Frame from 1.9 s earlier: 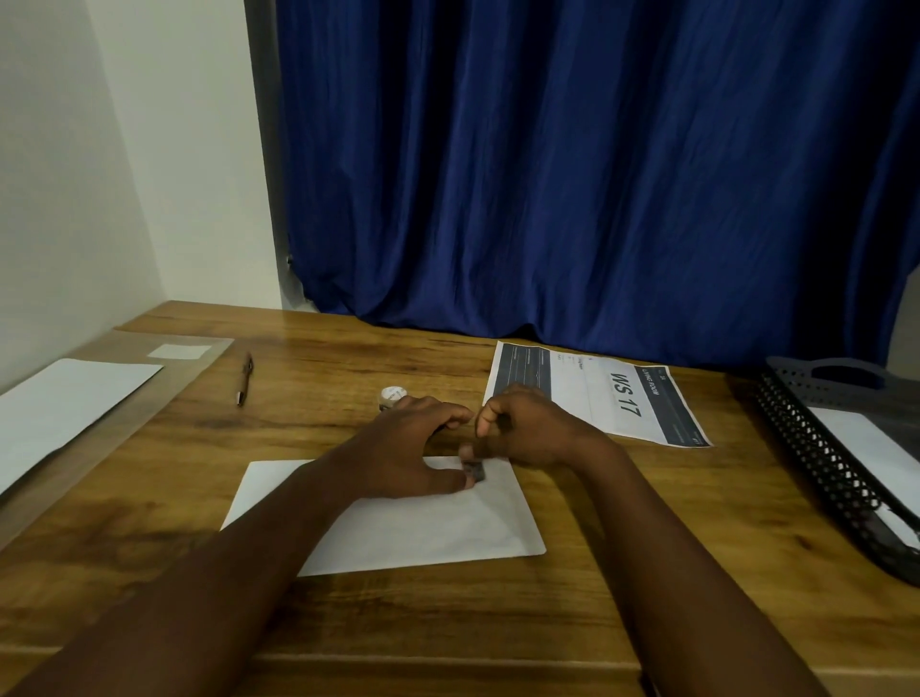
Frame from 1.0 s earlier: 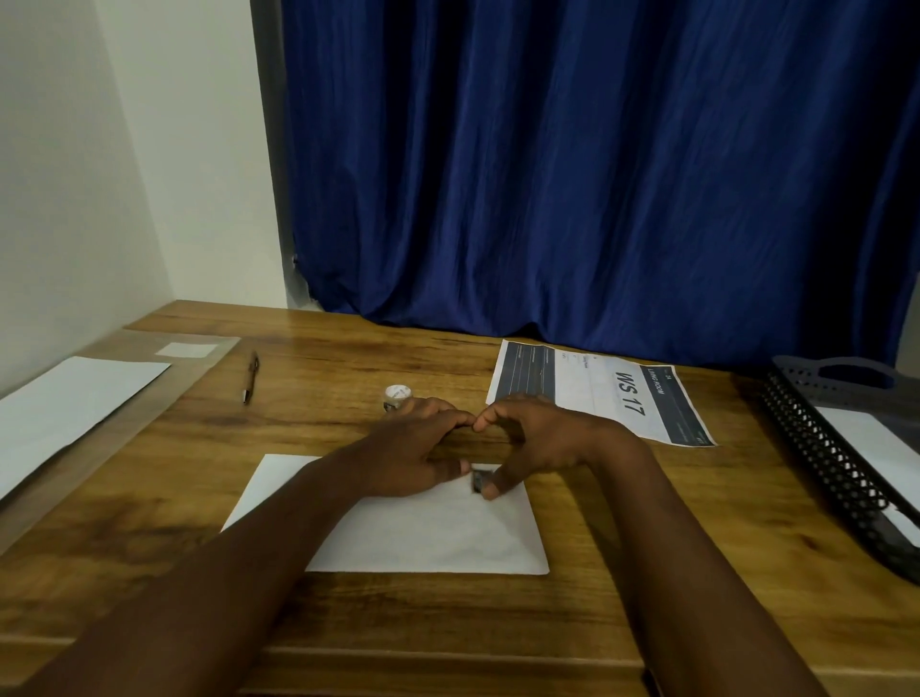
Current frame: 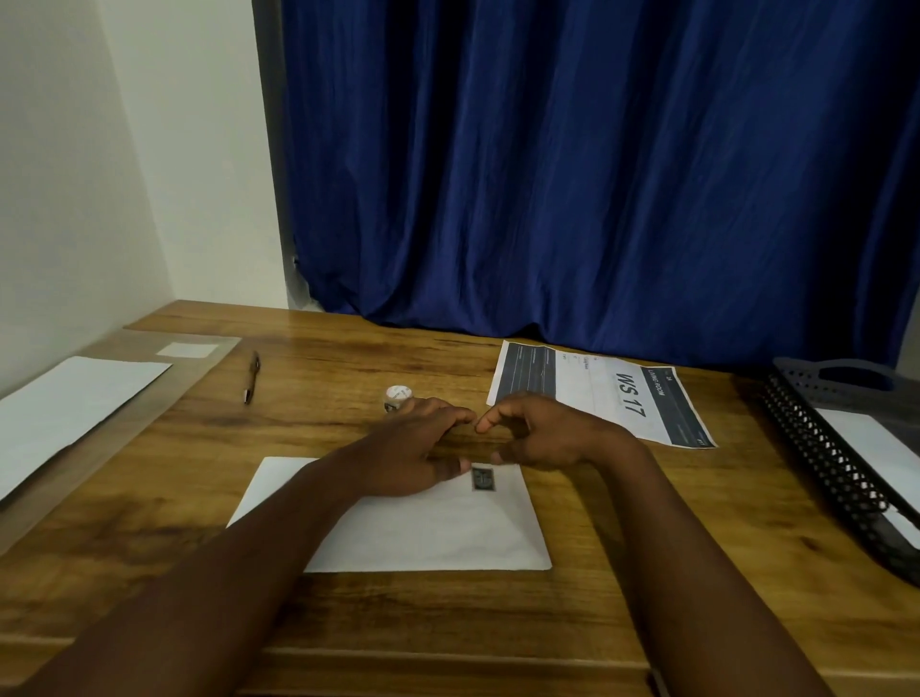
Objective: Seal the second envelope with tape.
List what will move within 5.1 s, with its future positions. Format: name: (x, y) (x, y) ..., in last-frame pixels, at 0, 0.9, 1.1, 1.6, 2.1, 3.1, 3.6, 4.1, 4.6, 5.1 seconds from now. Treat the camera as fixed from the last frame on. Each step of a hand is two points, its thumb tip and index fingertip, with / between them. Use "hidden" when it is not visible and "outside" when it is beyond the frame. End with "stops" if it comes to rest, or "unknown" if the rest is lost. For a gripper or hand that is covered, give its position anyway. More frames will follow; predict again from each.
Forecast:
white envelope: (394, 513) (392, 511) (404, 485) (697, 422) outside (905, 472) stops
printed WS 17 paper sheet: (598, 394) (598, 394) (598, 394) (598, 394) (598, 394) (598, 394) (591, 402) (523, 423) (521, 426) (507, 427)
small roll of sticker tape: (398, 397) (398, 397) (398, 397) (398, 397) (398, 397) (398, 397) (397, 402) (309, 378) stops
left hand: (469, 460)/(477, 410) (432, 389)/(450, 369) (395, 364)/(412, 348) (523, 406)/(535, 360) (668, 509)/(671, 466) (614, 464)/(628, 438) (413, 419)/(402, 360) (325, 387)/(312, 365) (473, 434)/(474, 385) (488, 456)/(475, 411)
right hand: (489, 455)/(474, 431) (453, 493)/(464, 472) (469, 465)/(474, 447) (781, 423)/(770, 407) outside (625, 406)/(627, 388) (525, 431)/(525, 431) (478, 475)/(466, 457) (487, 413)/(478, 382) (552, 423)/(571, 397)

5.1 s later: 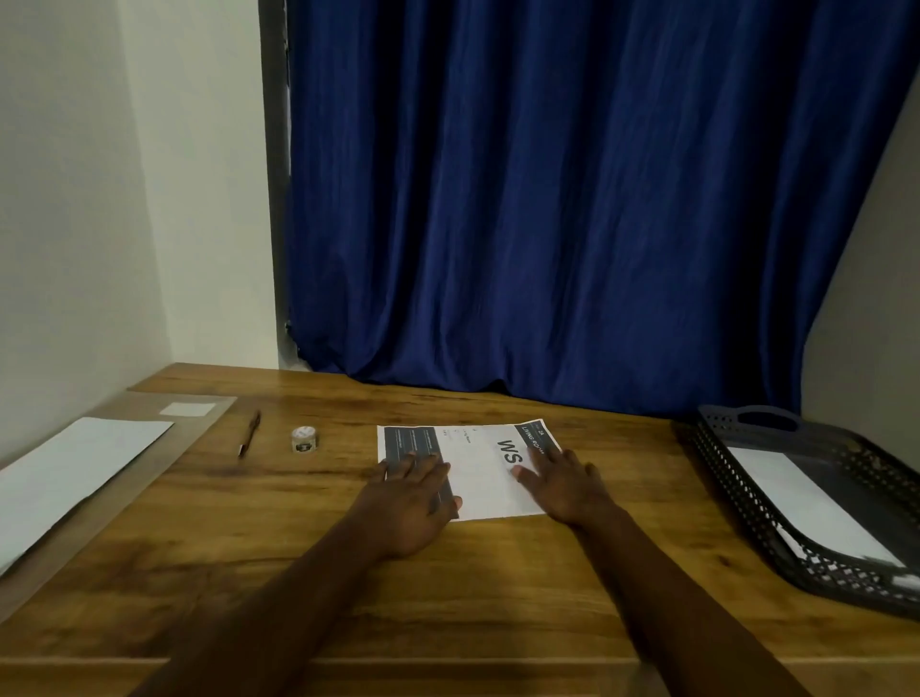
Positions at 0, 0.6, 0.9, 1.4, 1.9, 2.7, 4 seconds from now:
printed WS 17 paper sheet: (474, 470) (473, 469) (477, 466) (449, 469) (460, 465) (446, 480) (462, 466)
left hand: (458, 497)/(448, 458) (457, 499)/(444, 460) (458, 501)/(454, 463) (412, 431)/(407, 413) (410, 452)/(412, 427) (435, 488)/(423, 453) (414, 441)/(391, 424)
right hand: (515, 467)/(532, 444) (549, 469)/(572, 485) (554, 444)/(553, 447) (511, 442)/(481, 447) (444, 503)/(439, 485) (465, 456)/(476, 433) (494, 453)/(501, 438)

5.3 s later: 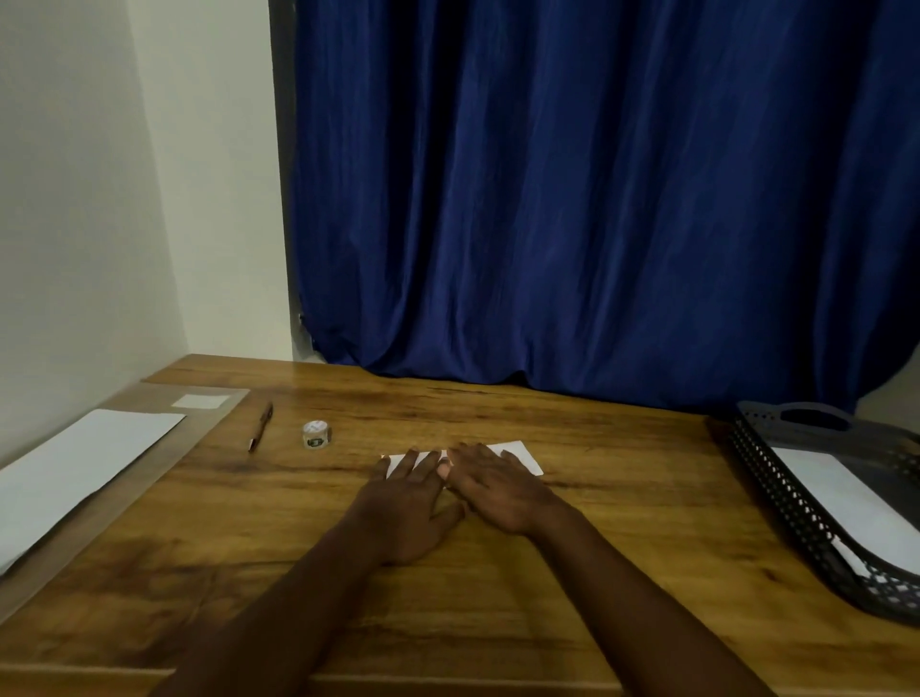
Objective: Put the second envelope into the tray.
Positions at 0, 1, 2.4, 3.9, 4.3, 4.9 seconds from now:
printed WS 17 paper sheet: (467, 461) (467, 477) (475, 471) (481, 475) (508, 466) (509, 444)
white envelope with yellow flap strip: (72, 474) (72, 474) (72, 474) (317, 306) (434, 319) (431, 322)
left hand: (463, 504)/(451, 455) (448, 475)/(414, 423) (402, 450)/(409, 427) (267, 311)/(278, 311) (425, 360)/(426, 350) (433, 367)/(437, 352)
right hand: (445, 468)/(447, 445) (478, 472)/(497, 458) (472, 443)/(471, 443) (476, 443)/(500, 402) (507, 406)/(495, 413) (499, 385)/(494, 388)

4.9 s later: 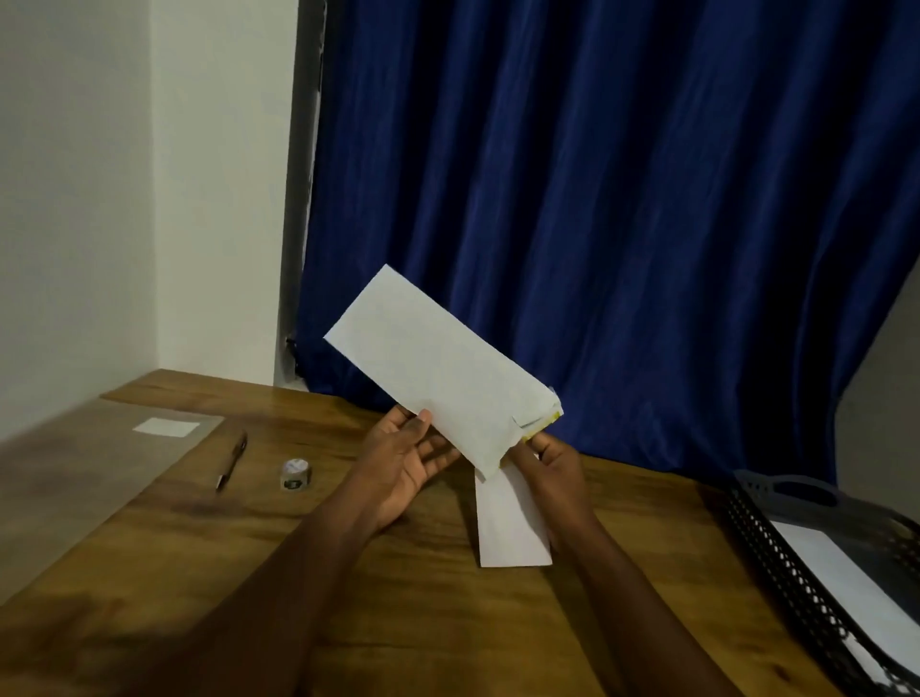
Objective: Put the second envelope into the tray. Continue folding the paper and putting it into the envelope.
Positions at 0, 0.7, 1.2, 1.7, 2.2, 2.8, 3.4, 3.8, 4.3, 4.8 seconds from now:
printed WS 17 paper sheet: (510, 506) (521, 496) (472, 429) (493, 427) (487, 447) (484, 473) (478, 482) (477, 466) hidden hidden
white envelope with yellow flap strip: (441, 369) (459, 385) (415, 426) (420, 440) (328, 418) (373, 415) (355, 422) (378, 426) (396, 431) (404, 431)
left hand: (432, 413)/(436, 396) (449, 429)/(450, 411) (441, 401)/(457, 414) (454, 410)/(443, 440) (357, 372)/(339, 414) (411, 385)/(392, 411) (397, 392)/(350, 425) (414, 393)/(387, 421) (433, 401)/(421, 419) (441, 403)/(442, 428)
right hand: (502, 439)/(498, 443) (508, 447)/(519, 466) (472, 484)/(471, 456) (484, 469)/(490, 450) (491, 463)/(500, 417) (482, 475)/(478, 452) (497, 521)/(500, 489) (467, 471)/(471, 459) (468, 470)/(466, 467) (467, 472)/(461, 471)

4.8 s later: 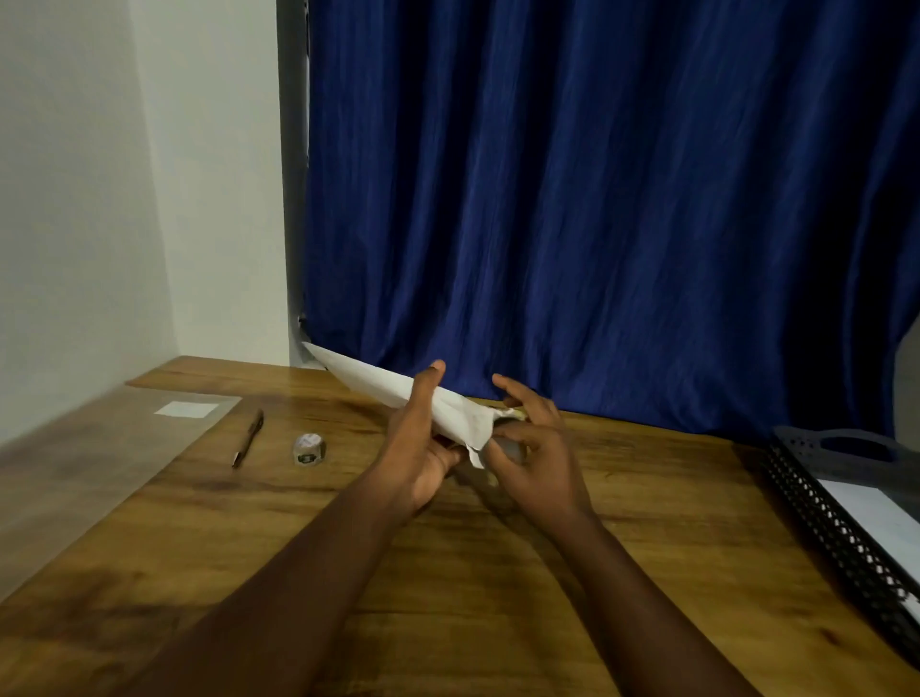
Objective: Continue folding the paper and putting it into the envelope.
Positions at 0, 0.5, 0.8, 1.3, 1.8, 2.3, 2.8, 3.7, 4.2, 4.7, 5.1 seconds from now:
white envelope with yellow flap strip: (410, 398) (458, 413) (505, 387) (509, 479) (492, 550) (493, 575) (501, 583) (495, 574) (495, 556) (473, 499) (413, 453)
left hand: (448, 368)/(454, 395) (440, 358)/(499, 407) (446, 356)/(482, 398) (440, 394)/(443, 412) (445, 439)/(448, 426) (458, 444)/(463, 439) (477, 451)/(467, 446) (478, 449)/(473, 446) (491, 456)/(473, 435) (484, 485)/(485, 459) (382, 453)/(410, 436)
right hand: (478, 437)/(472, 437) (477, 452)/(498, 378) (522, 406)/(534, 391) (537, 432)/(534, 427) (508, 441)/(506, 441) (516, 456)/(505, 445) (503, 439)/(514, 454) (506, 455)/(512, 447) (515, 444)/(523, 439) (550, 417)/(556, 413) (502, 476)/(502, 462)

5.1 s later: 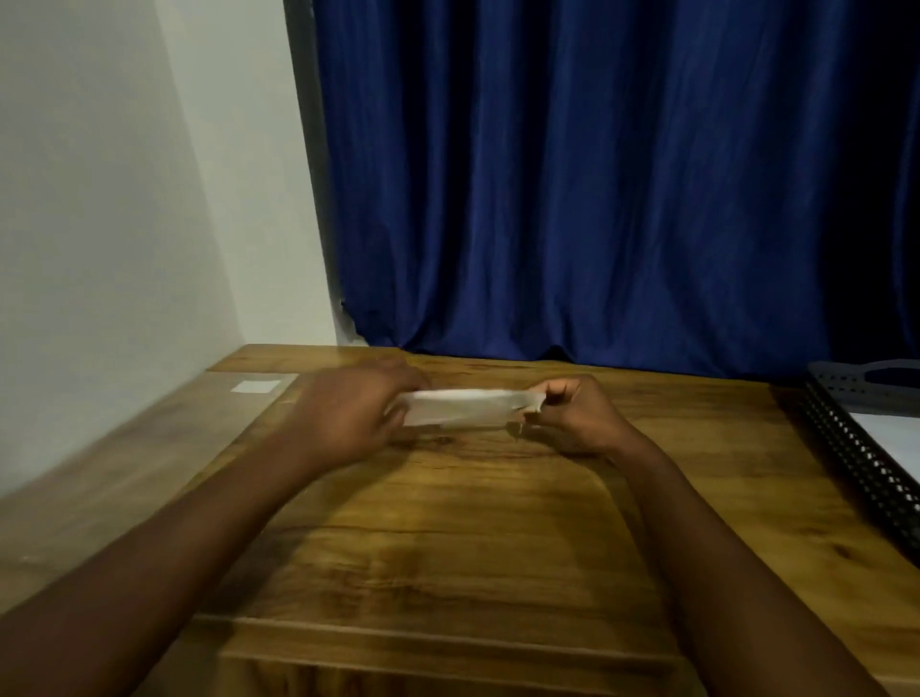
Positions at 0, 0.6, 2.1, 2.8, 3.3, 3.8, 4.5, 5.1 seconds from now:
small roll of sticker tape: (353, 411) (353, 411) (486, 375) (486, 389) (486, 386) (483, 386) (420, 399) (416, 403)
white envelope with yellow flap strip: (438, 407) (422, 473) stops
small dark stamp sticker: hidden hidden hidden hidden (501, 391) (501, 388) (508, 390) (494, 409)
left hand: (407, 404)/(430, 389) (410, 499)/(432, 472) (494, 390)/(490, 361) (490, 412)/(496, 370) (491, 409)/(492, 371) (495, 405)/(490, 375) (430, 397)/(424, 399) (496, 477)/(481, 409)
right hand: (521, 423)/(521, 411) (515, 460)/(520, 454) (521, 375)/(515, 369) (507, 391)/(502, 386) (502, 393)/(509, 378) (509, 385)/(506, 382) (510, 383)/(508, 383) (501, 407)/(495, 406)

